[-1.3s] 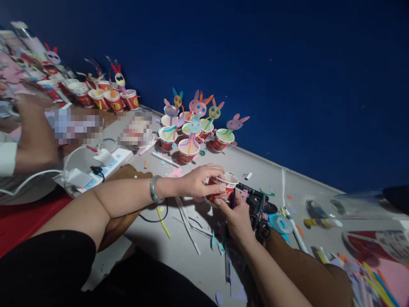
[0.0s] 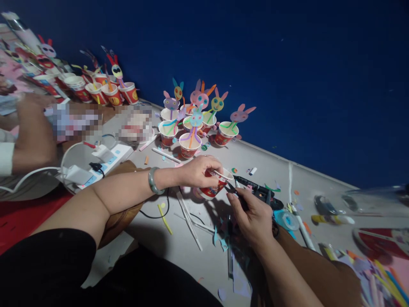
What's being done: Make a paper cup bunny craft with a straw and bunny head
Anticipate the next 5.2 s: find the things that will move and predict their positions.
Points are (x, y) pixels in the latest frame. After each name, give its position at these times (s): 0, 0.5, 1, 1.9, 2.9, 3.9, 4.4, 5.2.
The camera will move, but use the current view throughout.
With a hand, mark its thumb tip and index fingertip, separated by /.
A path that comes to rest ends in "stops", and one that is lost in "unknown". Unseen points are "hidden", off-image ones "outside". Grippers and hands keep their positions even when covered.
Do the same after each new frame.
red paper cup: (215, 182) (214, 182) (216, 180) (215, 183) (214, 185) (217, 187) (220, 186) (226, 187)
left hand: (216, 180)/(219, 180) (215, 180)/(217, 182) (214, 182)/(215, 184) (214, 183)/(219, 184) (214, 181)/(220, 181) (221, 180)/(222, 179) (222, 179)/(223, 178) (225, 181)/(225, 179)
right hand: (229, 195)/(228, 190) (227, 196)/(227, 193) (228, 196)/(232, 192) (229, 196)/(231, 205) (230, 196)/(232, 203) stops

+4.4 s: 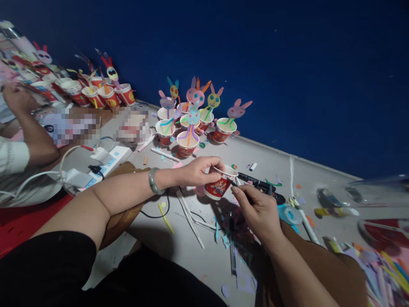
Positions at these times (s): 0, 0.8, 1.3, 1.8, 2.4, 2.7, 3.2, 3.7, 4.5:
red paper cup: (219, 182) (224, 183) (224, 185) (222, 186) (221, 182) (219, 184) (217, 190) (216, 192) (215, 195)
black scissors: (235, 185) (234, 185) (233, 185) (232, 185) (238, 187) (244, 184) (239, 185) (238, 185) (237, 188)
left hand: (220, 175)/(221, 175) (224, 177)/(223, 176) (225, 179)/(222, 176) (224, 179)/(222, 176) (225, 168)/(225, 170) (223, 168)/(223, 169) (227, 175)/(224, 176) (228, 177)/(221, 179) (225, 178)/(219, 182)
right hand: (233, 188)/(233, 197) (233, 188)/(232, 198) (233, 187)/(231, 199) (233, 187)/(234, 203) (233, 190)/(234, 196) (238, 187)/(242, 185) (235, 187)/(242, 188) (238, 187)/(243, 190) (237, 189)/(244, 195)

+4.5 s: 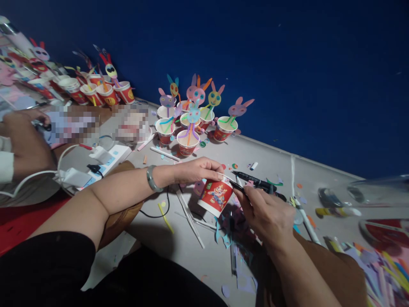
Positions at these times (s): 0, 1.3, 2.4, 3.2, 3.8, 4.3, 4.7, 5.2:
red paper cup: (216, 195) (214, 198) (218, 195) (225, 180) (226, 175) (215, 181) stops
black scissors: (238, 188) (236, 189) (243, 189) (236, 187) (239, 188) (237, 187) (232, 192) (228, 194)
left hand: (226, 178)/(220, 182) (223, 181)/(219, 184) (225, 180)/(225, 183) (226, 174)/(223, 174) (226, 172)/(222, 172) (221, 175)/(222, 176) (220, 182)/(218, 184) (219, 186)/(216, 190)
right hand: (238, 189)/(245, 195) (237, 190)/(242, 195) (237, 187)/(235, 187) (237, 189)/(232, 200) (238, 190)/(232, 196) (235, 193)/(236, 188) (230, 196)/(236, 197) (231, 200)/(236, 203)

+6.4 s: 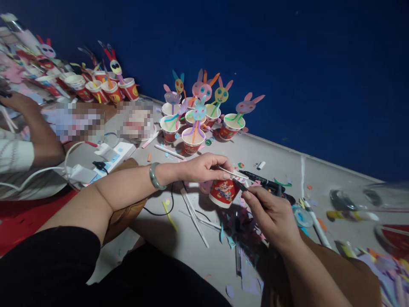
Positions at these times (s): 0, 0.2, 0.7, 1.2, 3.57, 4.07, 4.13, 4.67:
red paper cup: (226, 189) (227, 189) (228, 188) (226, 188) (216, 153) (219, 156) (220, 157) (218, 146)
black scissors: (242, 186) (242, 186) (254, 179) (245, 189) (261, 233) stops
left hand: (232, 177)/(230, 176) (234, 177)/(231, 175) (234, 175)/(233, 174) (227, 184)/(229, 182) (227, 171)/(221, 146) (230, 178)/(225, 148) (229, 178)/(225, 146) (228, 165)/(224, 135)
right hand: (244, 193)/(242, 200) (244, 193)/(242, 200) (251, 190)/(252, 184) (241, 190)/(240, 191) unknown

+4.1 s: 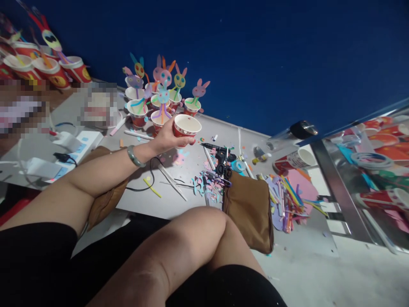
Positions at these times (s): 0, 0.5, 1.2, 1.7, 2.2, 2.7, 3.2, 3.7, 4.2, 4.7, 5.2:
red paper cup: (186, 128) (183, 120) (182, 120) (187, 125) (197, 143) (197, 144) (198, 145) (198, 145) (198, 146) (197, 147) (194, 147)
white straws: (173, 182) (173, 182) (170, 179) (223, 126) (223, 128) (223, 130) (228, 133) (221, 141) (215, 143) (213, 141) (205, 141)
left hand: (195, 141)/(188, 120) (192, 132)/(187, 112) (191, 130)/(186, 112) (195, 139)/(189, 117) (197, 162)/(200, 128) (198, 163)/(201, 130) (198, 162)/(198, 131) (200, 162)/(200, 129) (201, 162)/(200, 132) (200, 163)/(202, 133) (199, 159)/(200, 139)

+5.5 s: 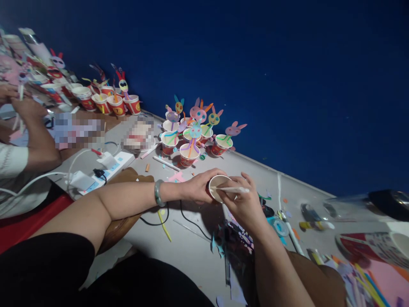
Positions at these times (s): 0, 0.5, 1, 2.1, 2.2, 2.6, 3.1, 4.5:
white straws: (232, 190) (238, 192) (238, 193) (244, 193) (246, 192) (247, 193) (251, 195) (250, 185)
left hand: (219, 204)/(226, 181) (219, 203)/(228, 181) (219, 202)/(227, 183) (217, 198)/(224, 177) (219, 197)/(223, 175) (218, 194)/(223, 171) (219, 194)/(225, 171) (217, 192)/(227, 171)
right hand: (220, 188)/(218, 190) (224, 187)/(221, 190) (223, 187)/(221, 190) (223, 184)/(225, 191) (225, 183)/(227, 190) (227, 182)/(229, 188) (230, 182)/(231, 187) (230, 183)/(231, 188)

